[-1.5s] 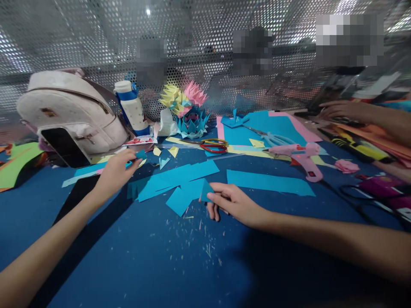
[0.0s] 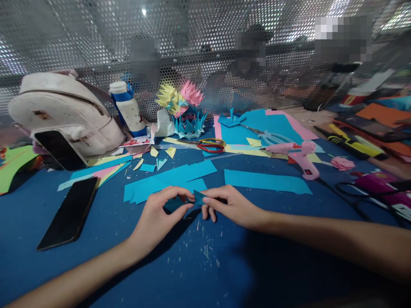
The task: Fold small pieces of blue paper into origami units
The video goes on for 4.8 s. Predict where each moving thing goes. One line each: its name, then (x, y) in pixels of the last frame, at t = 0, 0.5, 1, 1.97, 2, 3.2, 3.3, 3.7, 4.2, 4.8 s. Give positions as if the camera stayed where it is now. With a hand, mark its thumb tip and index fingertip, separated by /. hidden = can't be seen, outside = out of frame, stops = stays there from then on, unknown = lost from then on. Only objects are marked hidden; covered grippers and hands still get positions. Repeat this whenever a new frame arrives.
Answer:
small creased blue paper square: (198, 197) (197, 204) (196, 206) (201, 223) (201, 223) (202, 213) (201, 213) (200, 215) (173, 195) (173, 196)
short blue paper rectangle: (195, 185) (195, 185) (195, 185) (195, 185) (195, 185) (195, 185) (195, 185) (195, 185) (195, 185) (190, 192)
left hand: (192, 203)/(195, 200) (193, 207)/(191, 207) (191, 208)/(191, 211) (196, 226)/(202, 229) (196, 225)/(202, 228) (191, 217)/(196, 219) (192, 216)/(193, 212) (195, 205)/(190, 215) (167, 184)/(159, 199) (173, 206)/(171, 197)
right hand: (201, 200)/(197, 211) (199, 208)/(187, 202) (199, 209)/(190, 201) (203, 239)/(200, 220) (203, 237)/(199, 219) (202, 222)/(202, 213) (202, 222)/(203, 215) (199, 216)/(203, 213) (204, 183)/(202, 184) (196, 198)/(189, 184)

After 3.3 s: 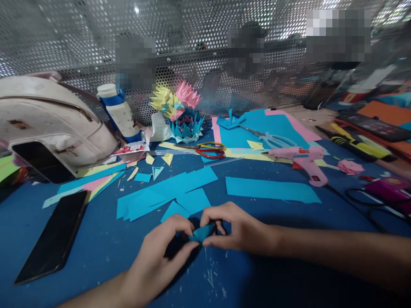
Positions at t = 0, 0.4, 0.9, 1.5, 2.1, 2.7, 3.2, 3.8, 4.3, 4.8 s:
small creased blue paper square: (202, 233) (201, 234) (170, 210) (171, 210) hidden hidden hidden (149, 221) stops
short blue paper rectangle: (193, 201) (193, 201) (193, 201) (189, 207) (191, 243) (188, 221) (204, 255) (200, 251) (198, 245) (193, 243)
left hand: (192, 240)/(193, 237) (195, 226)/(189, 238) (163, 200)/(155, 216) (170, 224)/(168, 213) (181, 224)/(178, 222) (179, 220)/(178, 209) (184, 238)/(192, 232) (196, 276)/(196, 247) (191, 272)/(194, 245) (188, 288)/(195, 260)
right hand: (203, 248)/(204, 237) (200, 239)/(204, 233) (204, 199)/(202, 200) (195, 214)/(188, 197) (187, 235)/(195, 223) (199, 221)/(206, 216) (198, 232)/(210, 233) (208, 250)/(196, 246) (209, 244)/(194, 243) (209, 243)/(198, 244)

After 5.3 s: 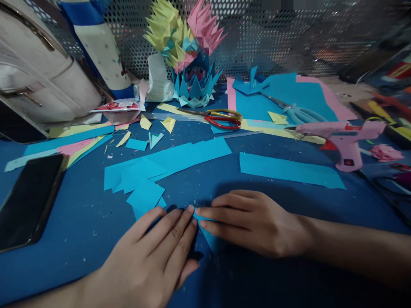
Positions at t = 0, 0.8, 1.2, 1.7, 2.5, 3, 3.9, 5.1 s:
short blue paper rectangle: (204, 228) (206, 227) (205, 226) (205, 226) (212, 235) (220, 242) (210, 226) (206, 220)
left hand: (194, 254)/(200, 226) (197, 261)/(206, 231) (197, 258)/(205, 231) (196, 254)/(205, 228) (193, 258)/(202, 231) (199, 237)/(204, 225) (204, 220)/(201, 216) (194, 210)/(196, 215)
right hand: (223, 235)/(204, 226) (214, 233)/(205, 225) (215, 235)/(205, 225) (217, 236)/(204, 227) (233, 230)/(208, 221) (223, 219)/(220, 215) (219, 222)/(218, 221) (217, 215)/(217, 216)

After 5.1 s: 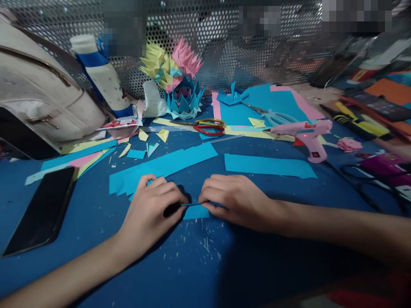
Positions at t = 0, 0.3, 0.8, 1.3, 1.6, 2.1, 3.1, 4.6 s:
short blue paper rectangle: (195, 210) (194, 214) (195, 213) (195, 211) (195, 214) (203, 215) (197, 217) (197, 225)
left hand: (184, 202)/(187, 206) (181, 205)/(186, 208) (184, 222)/(192, 215) (184, 230)/(191, 223) (172, 253)/(183, 240) (184, 226)/(200, 210) (187, 226)/(194, 213) (184, 227)/(190, 215)
right hand: (204, 205)/(205, 206) (207, 208)/(208, 207) (205, 227)/(190, 207) (213, 225)/(212, 213) (214, 226)/(217, 216) (209, 223)/(221, 216) (202, 209)/(203, 206) (208, 211)/(204, 206)

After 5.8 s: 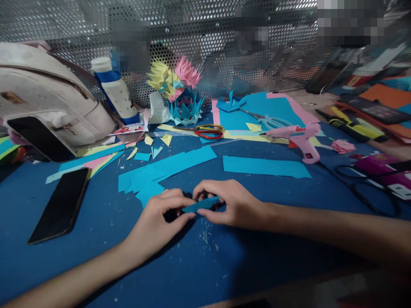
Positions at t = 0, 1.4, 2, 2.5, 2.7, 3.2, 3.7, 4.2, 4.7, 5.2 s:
short blue paper rectangle: (200, 205) (194, 192) (190, 192) (192, 197) (192, 199) (194, 197) (193, 198) (198, 207) (198, 213) (199, 208)
left hand: (194, 209)/(201, 210) (184, 193)/(178, 203) (188, 199)/(186, 203) (187, 199)/(186, 203) (190, 201)/(186, 194) (188, 199)/(187, 196) (190, 200)/(190, 197) (193, 198)/(193, 205) (194, 201)/(193, 210) (191, 198)/(188, 207)
right hand: (201, 213)/(196, 200) (199, 200)/(196, 180) (198, 201)/(190, 186) (201, 196)/(192, 190) (199, 201)/(189, 193) (200, 196)/(194, 189) (200, 194)/(199, 194) (198, 196)/(200, 200) (197, 200)/(203, 207) (199, 193)/(208, 204)

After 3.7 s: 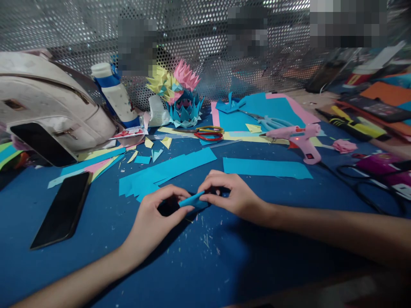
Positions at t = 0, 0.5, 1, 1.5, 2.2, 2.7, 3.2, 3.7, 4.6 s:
short blue paper rectangle: (193, 201) (198, 210) (198, 216) (199, 211) (198, 215) (191, 205) (185, 164) (169, 173) (182, 191)
left hand: (190, 203)/(190, 200) (193, 201)/(193, 208) (194, 205)/(193, 214) (191, 202)/(188, 210) (192, 203)/(188, 213) (181, 192)/(179, 200) (182, 183)/(183, 185) (172, 177)/(166, 181) (177, 184)/(174, 182)
right hand: (200, 197)/(199, 197) (198, 200)/(200, 204) (197, 203)/(203, 210) (199, 197)/(208, 207) (202, 203)/(209, 210) (203, 196)/(210, 203) (195, 163)/(204, 169) (177, 181)/(179, 182) (177, 182)/(179, 186)

